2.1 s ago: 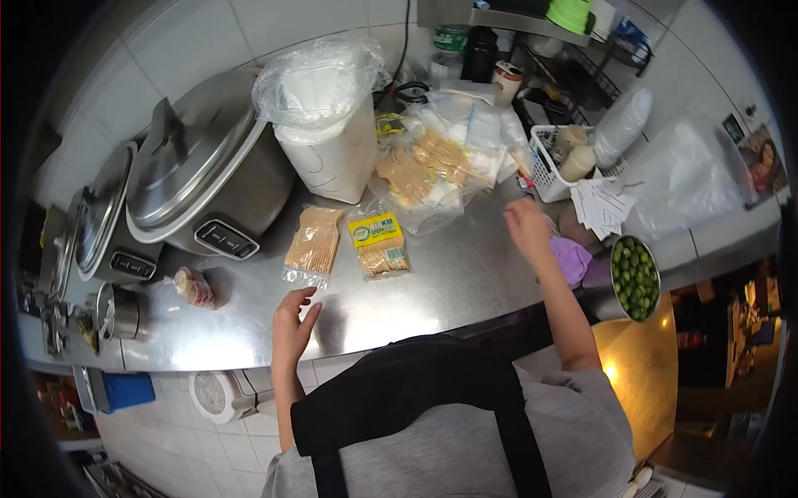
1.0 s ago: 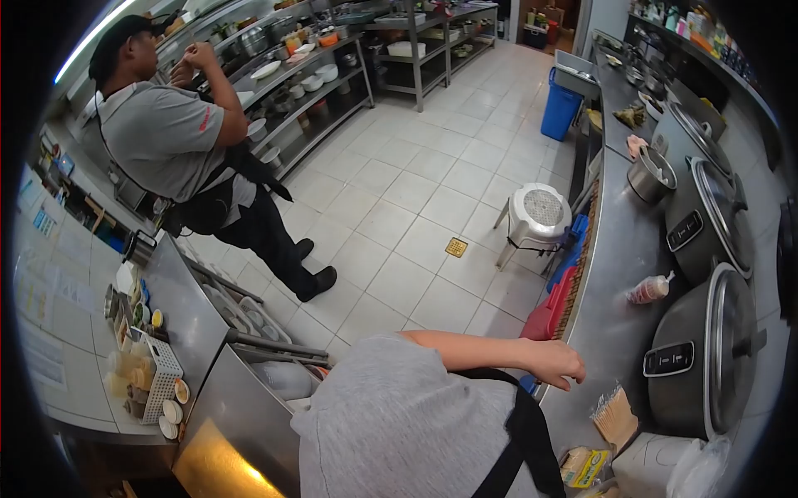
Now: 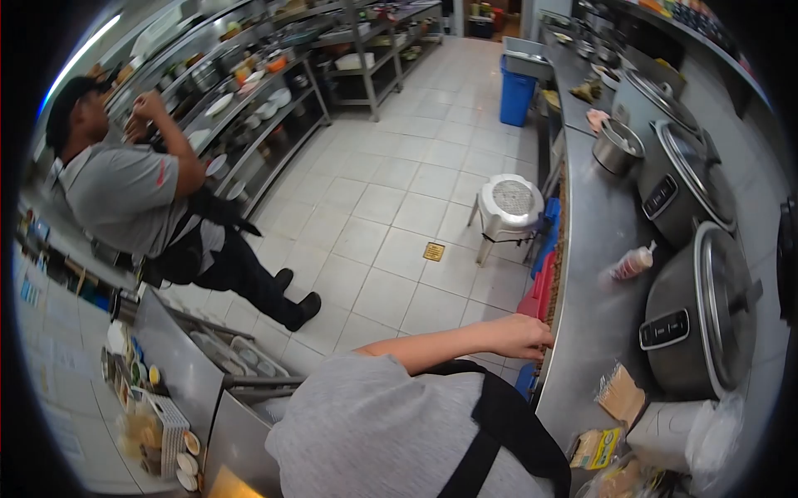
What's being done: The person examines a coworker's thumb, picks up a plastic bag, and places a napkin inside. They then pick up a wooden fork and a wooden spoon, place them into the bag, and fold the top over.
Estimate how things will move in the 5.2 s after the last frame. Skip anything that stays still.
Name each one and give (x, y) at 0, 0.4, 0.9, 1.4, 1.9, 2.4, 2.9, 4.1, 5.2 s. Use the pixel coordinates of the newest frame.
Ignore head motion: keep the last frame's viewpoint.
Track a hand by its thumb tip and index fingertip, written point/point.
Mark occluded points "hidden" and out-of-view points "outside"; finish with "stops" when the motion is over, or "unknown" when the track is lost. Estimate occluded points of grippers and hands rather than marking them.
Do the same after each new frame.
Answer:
clear plastic bag: hidden hidden hidden hidden (558, 465) (592, 420) (575, 367) (585, 282) (599, 311)
left hand: (539, 359)/(550, 347) (543, 344)/(553, 334) (545, 324)/(554, 315) (551, 347)/(563, 343) (569, 475)/(564, 480) (589, 424)/(597, 429) (580, 356)/(595, 353) (606, 256)/(612, 239) (607, 284)/(614, 284)
right hand: (595, 497)/outside outside outside outside (540, 480)/(552, 482) outside (603, 390)/(607, 382) (617, 300)/(620, 305) (624, 301)/(630, 296)

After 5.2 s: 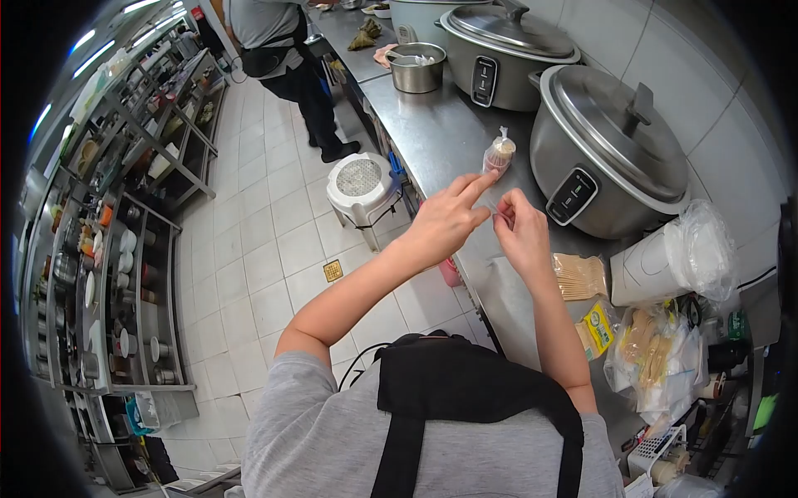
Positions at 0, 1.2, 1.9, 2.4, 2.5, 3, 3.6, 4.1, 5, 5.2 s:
clear plastic bag: (489, 237) (506, 197) (525, 256) stops
white paper napkin: hidden hidden hidden hidden hidden hidden hidden hidden (713, 246) (734, 247)
left hand: (470, 219)/(477, 214) (470, 229)/(517, 208) (493, 295)/(511, 290) (470, 288)/(485, 276) (470, 289)/(484, 277) unknown
right hand: (502, 219)/(505, 210) (550, 245)/(563, 235) (709, 254)/(713, 244) (706, 246)/(712, 233) (706, 246)/(712, 233) (706, 245)/(711, 232) (706, 247)/(711, 235) (706, 247)/(710, 238) (728, 248)/(729, 240) (749, 260)/(755, 251)

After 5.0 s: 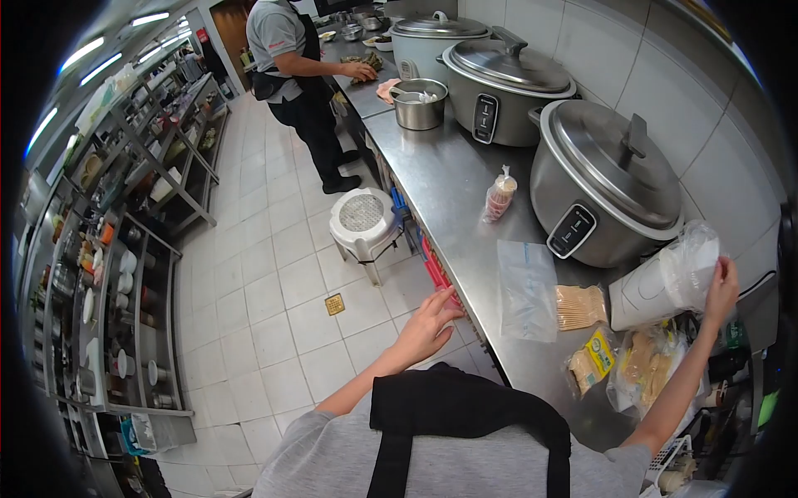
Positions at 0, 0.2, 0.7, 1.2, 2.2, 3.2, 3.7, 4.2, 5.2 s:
clear plastic bag: (527, 290) (527, 290) (527, 290) (527, 290) (527, 290) (538, 280) (535, 289) (503, 284) (488, 248)
white paper napkin: (707, 264) (725, 265) (469, 322) (447, 308) (502, 336) (547, 340) (530, 282) (489, 283) (476, 244)
left hand: (449, 328)/(460, 315) (447, 326)/(457, 313) (440, 301)/(452, 285) (435, 294)/(432, 274) (485, 332)/(487, 327) (532, 308)/(553, 301) (537, 326)/(557, 317) (502, 330)/(525, 311) (523, 332)/(545, 302)
right hand: (721, 264)/(722, 257) (740, 275)/(746, 265) (485, 310)/(481, 302) (472, 323)/(468, 313) (514, 362)/(503, 345) (543, 360)/(545, 332) (542, 302)/(536, 287) (503, 290)/(502, 273) (494, 253)/(494, 223)

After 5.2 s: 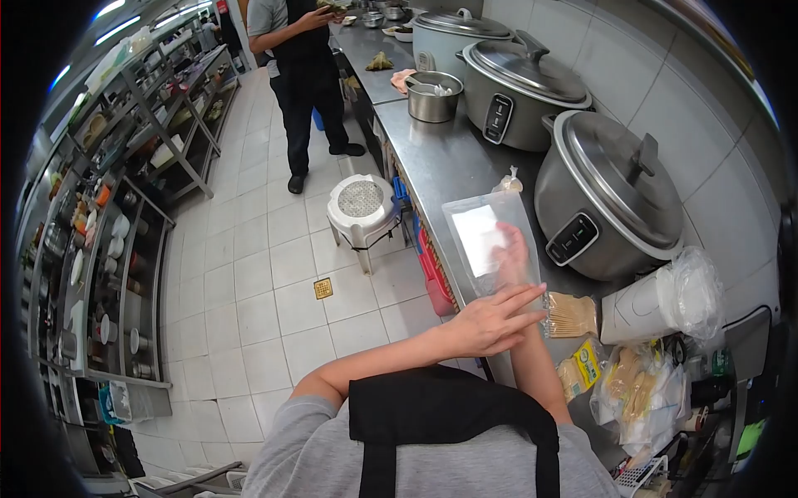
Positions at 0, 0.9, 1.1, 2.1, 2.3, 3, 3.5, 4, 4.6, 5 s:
clear plastic bag: (491, 244) (480, 225) (471, 241) (473, 233) (500, 256) (489, 284) stops
white paper napkin: (479, 239) (462, 217) (449, 227) (441, 223) (470, 245) (470, 273) (474, 278) stops
left hand: (518, 333)/(544, 305) (512, 298)/(517, 289) (513, 306)/(520, 297) (456, 233)/(461, 223) (483, 282)/(487, 281) (480, 289)/(489, 266) (503, 294)/(515, 262) (542, 375)/(572, 348) (562, 395)/(594, 372) (562, 393)/(591, 370)
right hand: (494, 251)/(498, 221) (482, 229)/(487, 209) (473, 235)/(471, 216) (478, 251)/(469, 236) (503, 265)/(496, 252) (494, 297)/(500, 281) (623, 427)/(624, 425) (618, 392)/(617, 394) (616, 386)/(616, 389) (616, 394)/(612, 399)

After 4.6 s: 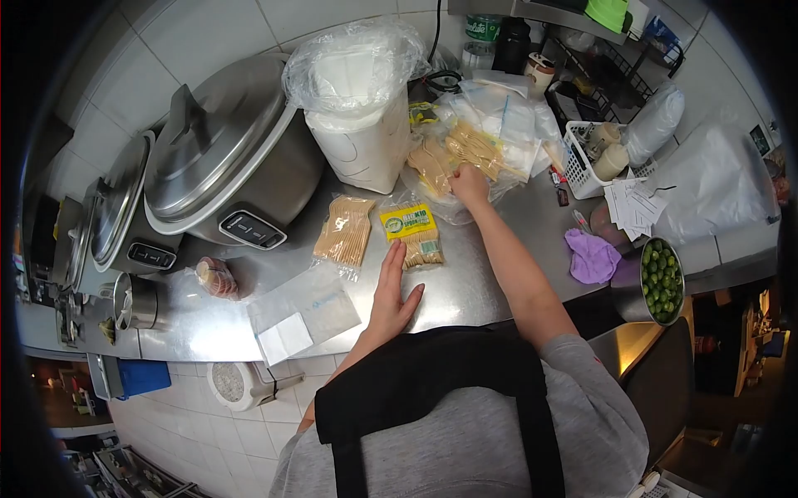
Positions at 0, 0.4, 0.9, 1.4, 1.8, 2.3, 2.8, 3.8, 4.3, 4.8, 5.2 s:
wooden fork: hidden hidden hidden (476, 204) (393, 282) (351, 321) (351, 328) (354, 331) (361, 309) (308, 342) (407, 271)
wooden spoon: hidden hidden hidden hidden hidden hidden hidden (515, 181) (366, 304) (305, 341) (403, 269)
left hand: (419, 288)/(401, 245) (416, 287)/(399, 245) (413, 287)/(397, 247) (424, 274)/(427, 253) (395, 256)/(388, 238) (336, 299)/(332, 283) (333, 302)/(333, 285) (320, 303)/(332, 292) (316, 290)/(322, 269) (277, 318)/(269, 309) (350, 309)/(332, 293)
right hand: (451, 177)/(456, 176) (461, 179)/(467, 183) (454, 176)/(459, 179) (493, 235)/(498, 237) (501, 181)/(503, 179) (451, 197)/(456, 195) (469, 192)/(477, 194) (523, 202)/(525, 206) (378, 312)/(373, 313) (341, 352)/(326, 339) (407, 281)/(405, 285)

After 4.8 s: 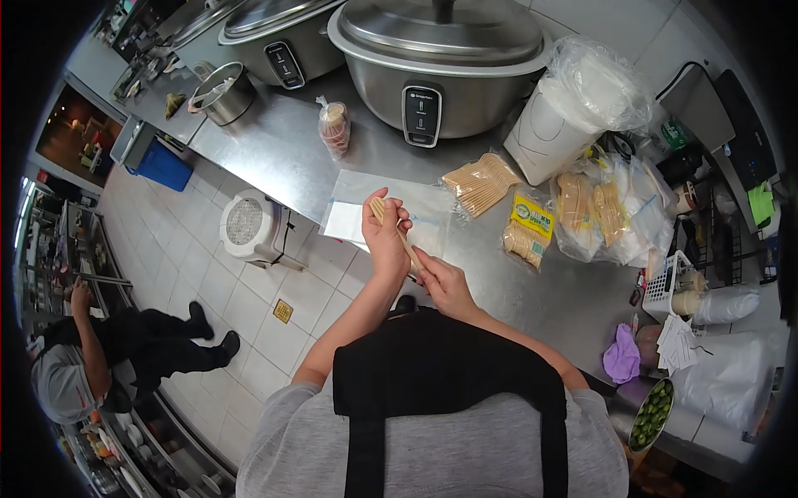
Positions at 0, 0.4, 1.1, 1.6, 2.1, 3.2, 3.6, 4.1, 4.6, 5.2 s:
clear plastic bag: (389, 214) (389, 211) (383, 217) (385, 217) (389, 216) (420, 175) (401, 173) (385, 188) (407, 232) (404, 234)
white paper napkin: (352, 223) (352, 223) (352, 223) (352, 223) (352, 223) hidden hidden hidden (377, 227) (386, 237)
wooden fork: (400, 242) (518, 253) (466, 236) (465, 240) (461, 243) hidden hidden hidden hidden hidden
wooden spoon: (399, 238) (516, 249) (463, 232) (462, 237) (459, 241) (407, 191) (380, 205) (374, 196) (403, 219) (411, 224)
left hand: (394, 199)/(389, 187) (440, 245)/(437, 221) (425, 230)/(420, 234) (430, 227)/(426, 231) (439, 229)/(433, 227) (387, 139)/(383, 146) (363, 163)/(363, 154) (324, 199)/(329, 200) (356, 245)/(358, 250) (355, 246)/(346, 231)
right hand: (423, 272)/(416, 251) (511, 260)/(506, 262) (484, 259)/(475, 260) (482, 260)/(473, 262) (474, 257)/(470, 261) (467, 185)/(468, 186) (405, 134)/(406, 128) (442, 154)/(445, 156) (459, 219)/(460, 221) (456, 204)/(460, 210)

